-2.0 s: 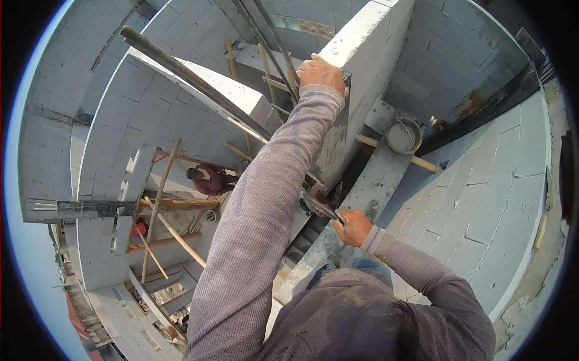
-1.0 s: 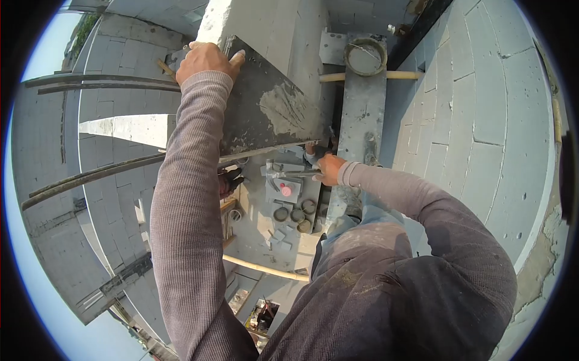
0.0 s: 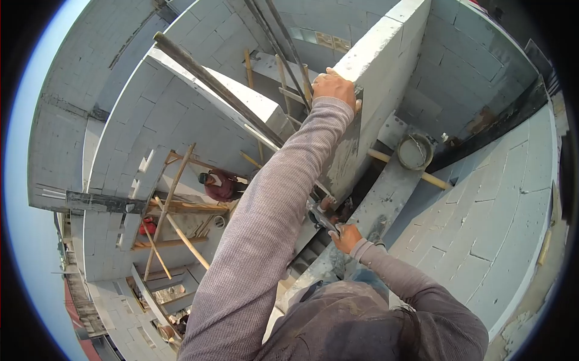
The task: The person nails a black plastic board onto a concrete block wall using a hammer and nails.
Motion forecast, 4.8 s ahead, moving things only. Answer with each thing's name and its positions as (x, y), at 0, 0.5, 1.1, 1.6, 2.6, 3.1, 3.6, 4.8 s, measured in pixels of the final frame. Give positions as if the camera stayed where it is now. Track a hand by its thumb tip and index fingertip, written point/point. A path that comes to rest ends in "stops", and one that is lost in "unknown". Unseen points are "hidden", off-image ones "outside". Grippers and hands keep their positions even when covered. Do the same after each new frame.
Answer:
claw hammer: (323, 219) (318, 238) (331, 227) (342, 211) (408, 186) (404, 195) stops
left hand: (355, 103)/(326, 69) (361, 103)/(331, 81) (360, 103)/(332, 84) (360, 104)/(332, 84) (350, 109)/(342, 106) (341, 86)/(319, 74) (356, 95)/(338, 97) (359, 100)/(333, 69)
right hand: (331, 232)/(337, 230) (327, 249)/(332, 248) (339, 230)/(338, 228) (341, 227)/(343, 227) (403, 197)/(406, 199) (390, 196)/(391, 198) (389, 198)/(392, 197) (377, 120)/(384, 114)

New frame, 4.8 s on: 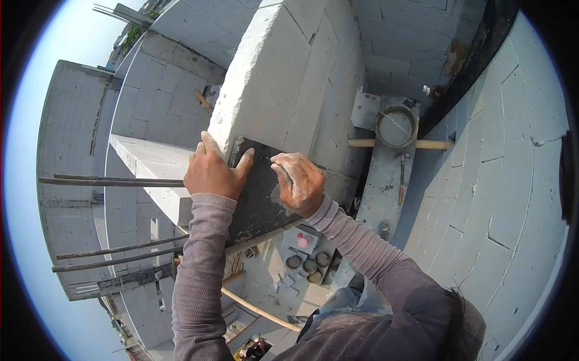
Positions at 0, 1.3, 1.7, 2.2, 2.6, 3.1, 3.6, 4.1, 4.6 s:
claw hammer: (402, 178) (402, 178) (403, 175) (406, 175) (401, 189) (325, 100) (308, 96) (333, 160) (322, 182)
long steel nail: (269, 160) (264, 171) (269, 162) stops
left hand: (248, 153)/(201, 136) (250, 151)/(208, 135) (244, 146)/(233, 143) (232, 148)/(216, 162) (252, 150)/(218, 134) (246, 159)/(197, 139) stops
right hand: (278, 168)/(280, 161) (272, 171)/(276, 157) (394, 192)/(398, 190) (405, 187)/(407, 184) (398, 200)/(400, 206) (286, 168)/(294, 152) (273, 153)/(274, 160) (323, 219)/(322, 220) (329, 234)/(339, 232)

